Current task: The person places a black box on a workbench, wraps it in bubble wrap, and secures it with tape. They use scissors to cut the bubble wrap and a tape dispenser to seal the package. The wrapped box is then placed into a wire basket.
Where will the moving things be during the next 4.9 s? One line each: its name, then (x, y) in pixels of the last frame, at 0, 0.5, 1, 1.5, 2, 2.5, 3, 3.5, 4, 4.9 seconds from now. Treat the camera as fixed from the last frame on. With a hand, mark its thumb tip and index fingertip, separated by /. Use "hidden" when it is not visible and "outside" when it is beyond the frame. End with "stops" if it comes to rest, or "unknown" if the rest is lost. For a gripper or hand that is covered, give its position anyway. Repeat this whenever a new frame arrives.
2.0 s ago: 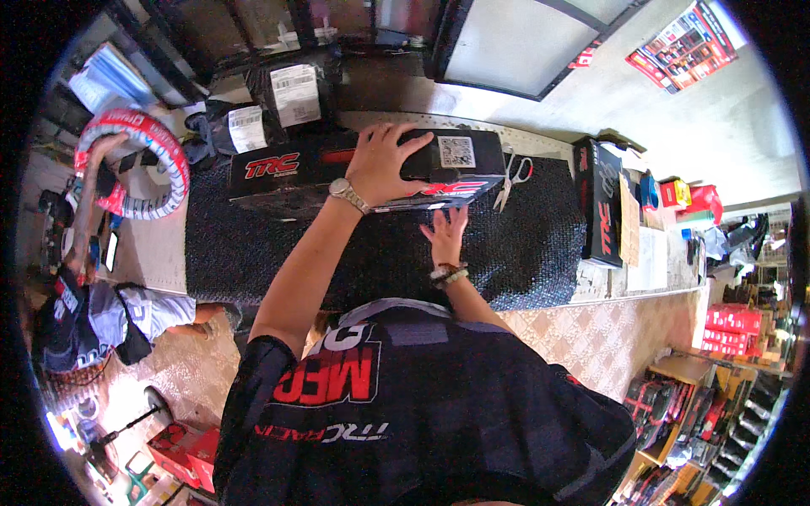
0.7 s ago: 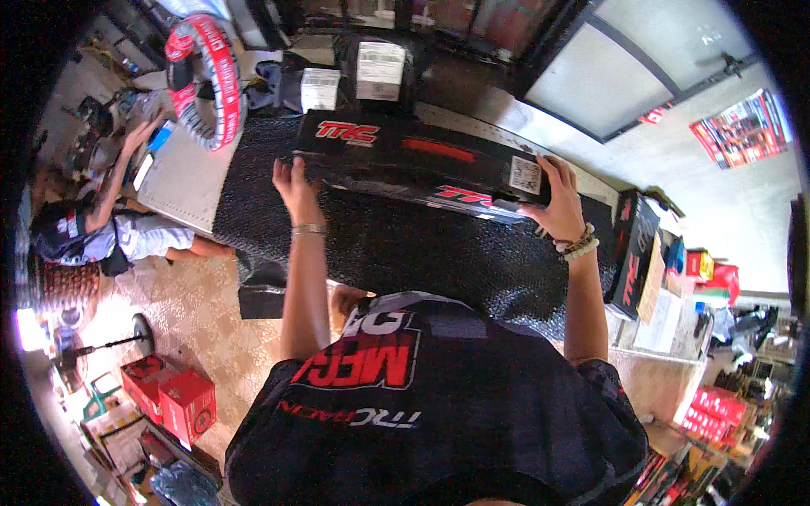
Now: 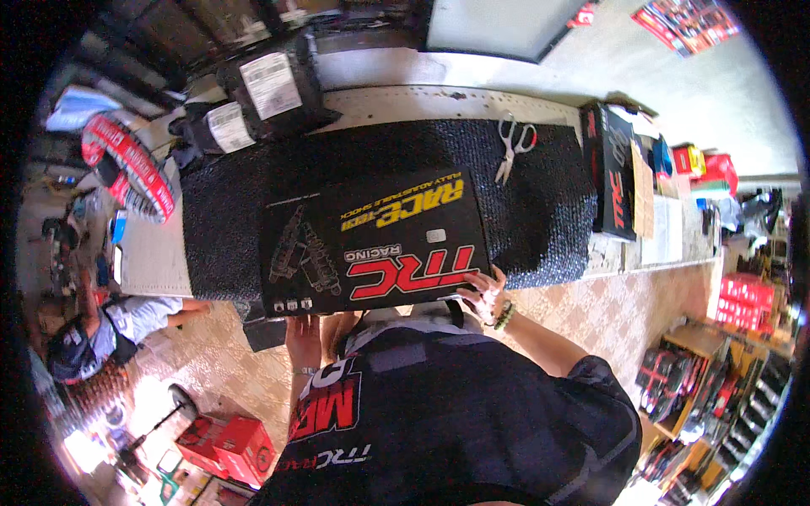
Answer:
black TRC Racing box: (375, 243) (379, 243) (392, 237) (370, 231) (365, 228) (372, 206) (365, 204) (359, 177) (359, 177) hidden
left hand: (285, 318)/(293, 309) (317, 310)/(332, 307) (208, 165)/(210, 147) (277, 159)/(246, 147) (259, 212)/(254, 207) (275, 211)/(262, 208) (269, 231)/(260, 234) (258, 245)/(246, 242) (400, 265)/(389, 251) (614, 282)/(608, 280)
right hand: (461, 297)/(455, 289) (454, 301)/(443, 291) (504, 244)/(539, 219) (466, 254)/(491, 232) (478, 218)/(485, 213) (480, 216)/(489, 209) (474, 214)/(476, 209) (487, 172)/(500, 162) (514, 312)/(515, 303) (580, 378)/(577, 379)

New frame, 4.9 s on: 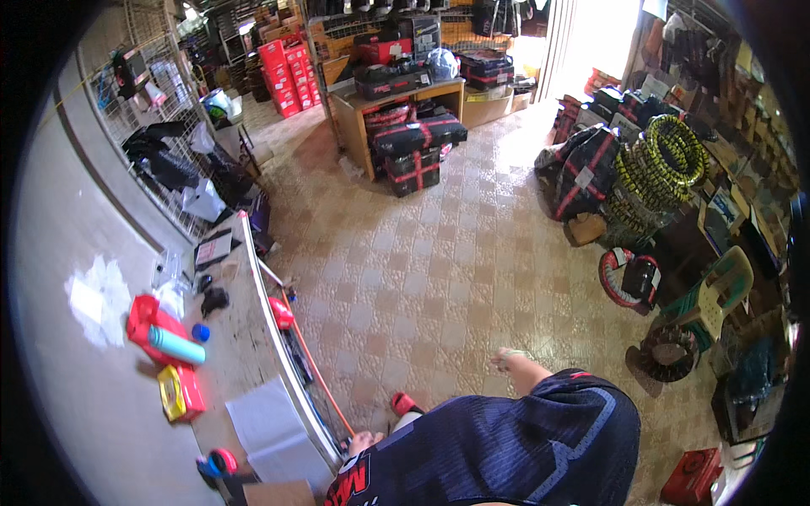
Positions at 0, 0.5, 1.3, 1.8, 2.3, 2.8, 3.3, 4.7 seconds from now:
wide black bubble wrap strip: (154, 132) (154, 132) (154, 132) (154, 132) (165, 131) (207, 108) (230, 125) (202, 181)
left hand: (372, 429)/(373, 430) (294, 254)/(294, 250) (162, 160)/(157, 159) (149, 171)/(146, 171) (180, 133)/(175, 132) (210, 147)/(208, 146) (247, 160)/(248, 163) (192, 190)/(182, 190)
right hand: (493, 364)/(495, 364) (463, 320)/(471, 319) (342, 202)/(345, 204) (253, 181)/(253, 178) (183, 135)/(181, 133) (206, 87)/(204, 87) (211, 98)/(215, 95) (158, 176)/(162, 171)

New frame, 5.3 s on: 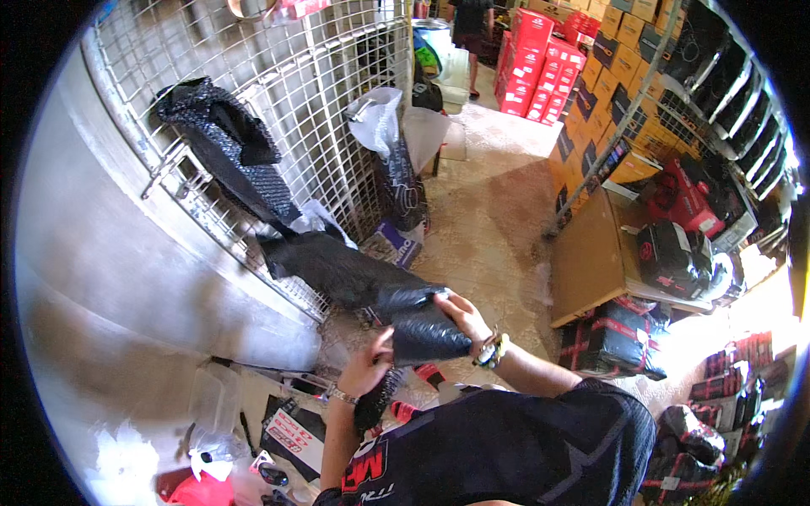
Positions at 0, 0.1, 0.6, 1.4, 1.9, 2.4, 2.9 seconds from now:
wide black bubble wrap strip: (376, 398) (392, 403) (447, 326) (376, 325) hidden hidden hidden
long narrow black bubble wrap strip: (361, 285) (388, 290) (421, 248) (482, 200) (472, 160) (448, 162) (458, 162)
left hand: (389, 360)/(388, 334) (409, 369)/(406, 334) (445, 306)/(438, 294) (364, 300)/(365, 305) (393, 246)/(391, 254) (439, 208)/(437, 218) (472, 200)/(470, 211)
right hand: (432, 295)/(423, 295) (454, 297)/(446, 295) (468, 255)/(451, 257) (531, 162)/(521, 172) (505, 142)/(498, 152) (450, 110)/(462, 116) (459, 91)/(464, 95)

